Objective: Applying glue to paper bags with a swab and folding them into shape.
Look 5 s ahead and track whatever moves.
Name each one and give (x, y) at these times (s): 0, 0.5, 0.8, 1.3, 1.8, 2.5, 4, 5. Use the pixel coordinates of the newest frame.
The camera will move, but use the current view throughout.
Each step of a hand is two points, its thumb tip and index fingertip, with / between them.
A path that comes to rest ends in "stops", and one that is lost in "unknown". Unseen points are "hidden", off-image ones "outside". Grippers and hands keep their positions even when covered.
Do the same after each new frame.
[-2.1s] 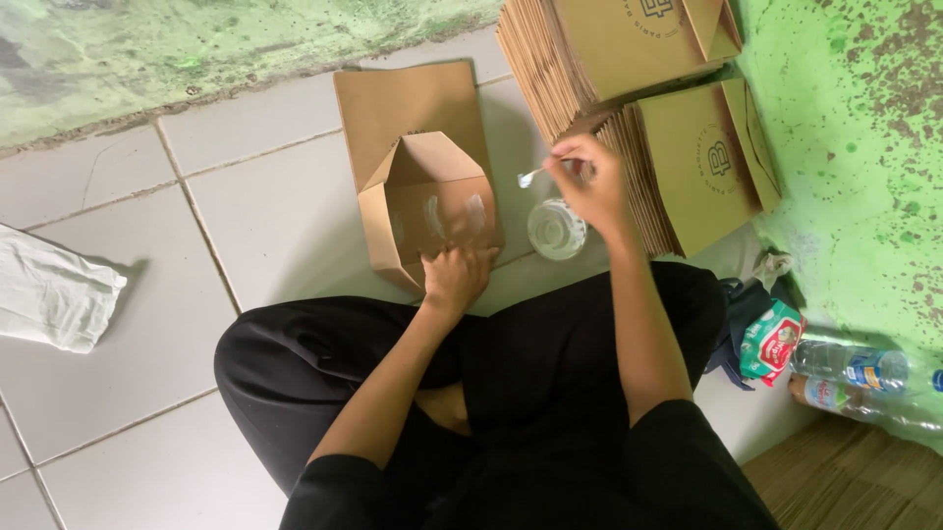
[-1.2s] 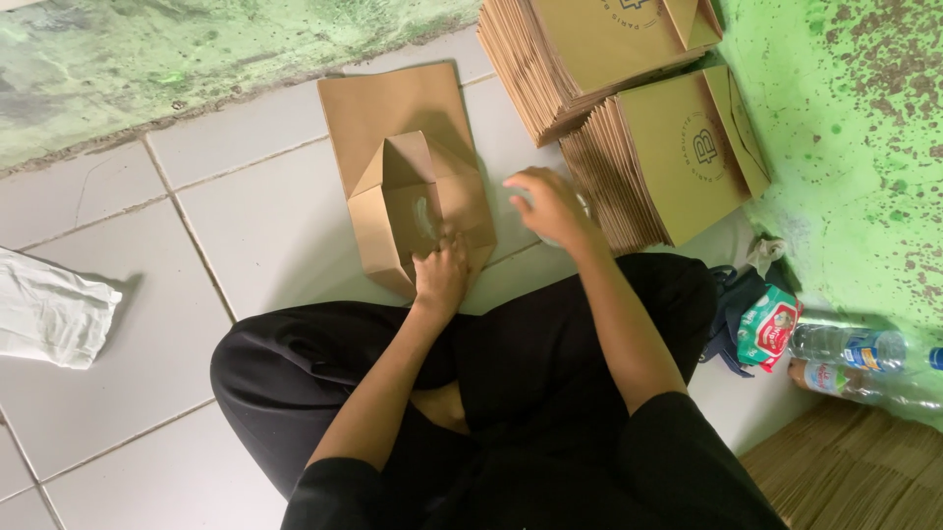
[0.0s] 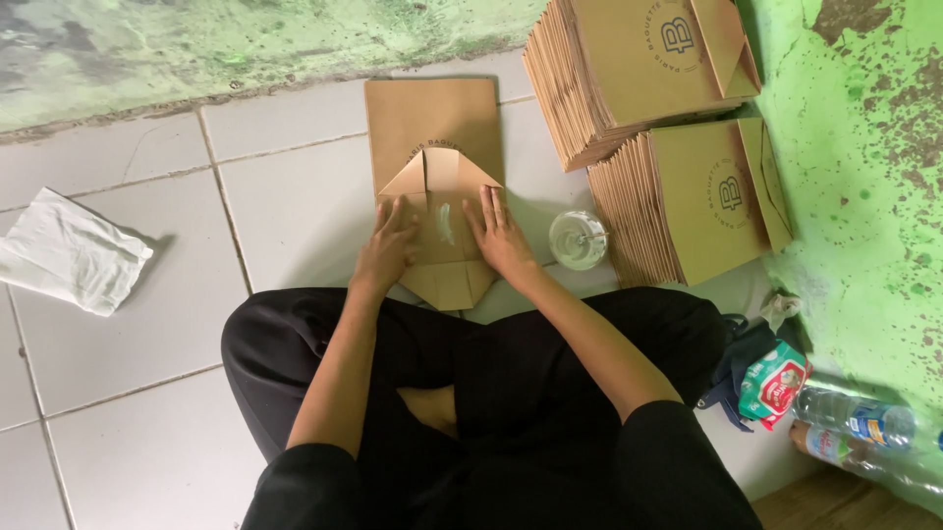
small glue swab: (585, 240) (585, 240) (585, 240) (585, 240) (585, 240) hidden (607, 220) (564, 230)
clear plastic glue cup: (578, 240) (578, 240) (578, 240) (578, 240) (578, 240) (578, 240) (608, 238) (535, 254)
left hand: (407, 263)/(415, 223) (418, 209)/(401, 207) (420, 207)/(404, 199) (422, 218)/(405, 198) (428, 228)/(421, 201) (427, 243)/(420, 204) (597, 268)/(571, 195) (492, 238)/(509, 219)
right hand: (486, 226)/(463, 200) (475, 200)/(469, 201) (468, 194)/(476, 189) (468, 218)/(478, 191) (479, 229)/(478, 194) (485, 285)/(478, 242) (588, 218)/(591, 215) (558, 217)/(563, 203)

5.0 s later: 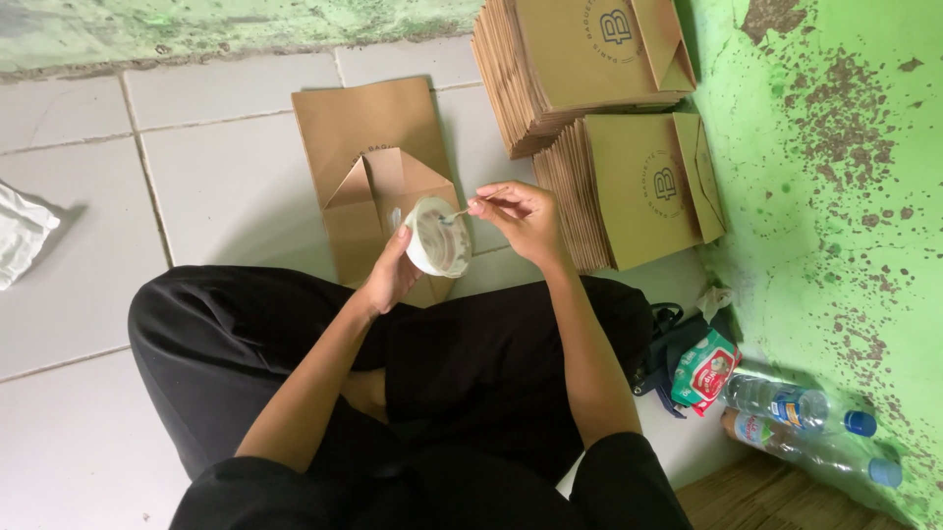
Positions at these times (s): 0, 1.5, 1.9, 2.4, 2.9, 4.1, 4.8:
small glue swab: (461, 212) (410, 218) (419, 221) (432, 220) (440, 232) (473, 225) (507, 184)
clear plastic glue cup: (438, 238) (421, 248) (424, 249) (431, 255) (432, 258) (437, 230) (522, 234)
left hand: (404, 224)/(432, 207) (402, 202)/(438, 231) (410, 211)/(438, 228) (423, 236)/(439, 215) (425, 267)/(435, 214) (467, 262)/(409, 187) (517, 275)/(498, 195)
right hand: (472, 204)/(479, 191) (433, 226)/(426, 227) (439, 223)/(435, 222) (443, 224)/(446, 220) (447, 230)/(454, 226) (480, 206)/(490, 205) (530, 171)/(538, 174)

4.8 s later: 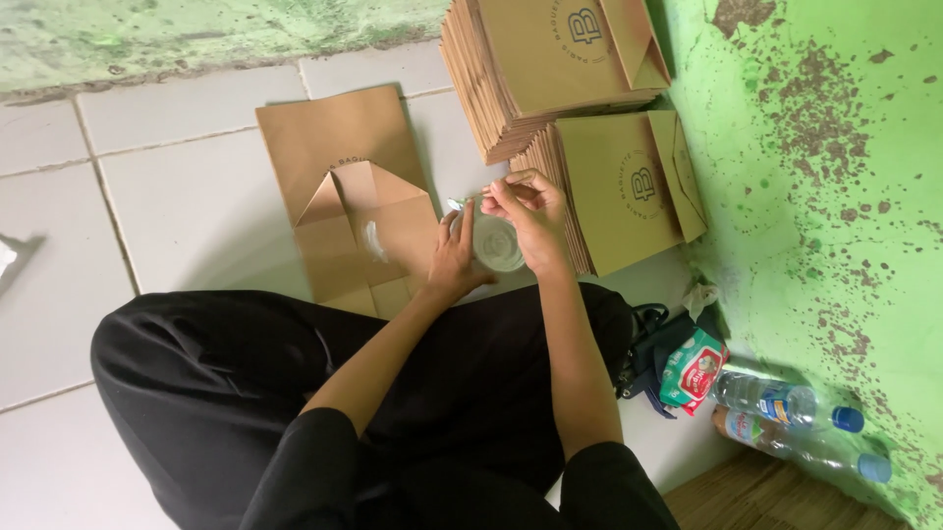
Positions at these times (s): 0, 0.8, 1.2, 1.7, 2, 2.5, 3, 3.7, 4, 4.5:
brown paper bag: (351, 200) (361, 198) (367, 201) (372, 205) stops
small glue swab: (467, 200) (405, 205) (332, 193) (317, 204) (330, 188) (332, 185) (335, 183) (326, 202) (356, 173) (356, 165)
left hand: (494, 282)/(469, 202) (323, 231)/(323, 182) (327, 242)/(303, 164) (311, 243)/(305, 166) (310, 243)/(304, 164) (308, 243)/(304, 163) (315, 243)/(308, 166) (315, 243)/(304, 165) (319, 245)/(315, 176) (314, 242)/(322, 183)
right hand: (495, 181)/(504, 182) (422, 182)/(431, 180) (338, 174)/(351, 172) (318, 187)/(330, 184) (336, 169)/(343, 167) (338, 170)/(345, 168) (343, 169)/(349, 167) (334, 187)/(341, 185) (372, 157)/(378, 157) (367, 155)/(373, 156)

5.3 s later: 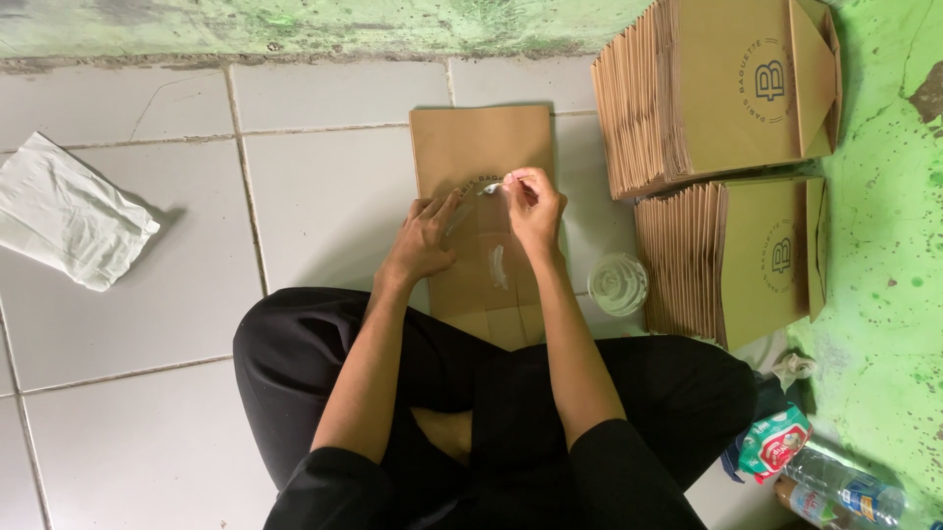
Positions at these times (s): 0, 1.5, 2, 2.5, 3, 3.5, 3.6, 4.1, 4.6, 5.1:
small glue swab: (497, 185) (509, 185) (482, 198) (523, 192) (527, 197) (554, 213) (543, 206) (559, 215) (566, 223) (473, 215)
right hand: (511, 177)/(512, 177) (528, 179)/(530, 180) (495, 190)/(501, 192) (546, 180)/(551, 181) (541, 189)/(544, 188) (562, 204)/(562, 201) (555, 200)/(554, 197) (569, 206)/(568, 202) (572, 210)/(571, 208) (482, 214)/(476, 213)

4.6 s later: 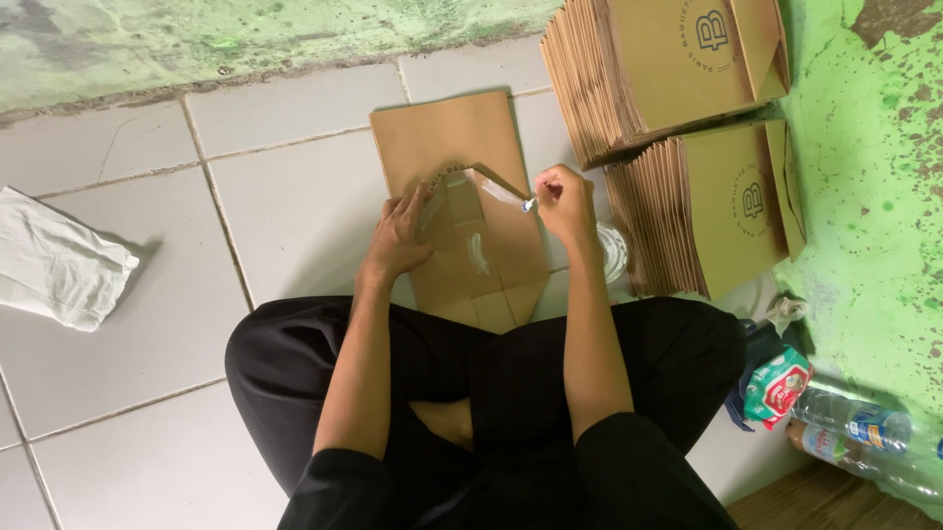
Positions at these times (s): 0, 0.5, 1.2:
small glue swab: (535, 199) (440, 203) (464, 182)
right hand: (539, 185)/(537, 183) (449, 201)/(443, 201) (476, 179)/(473, 182)

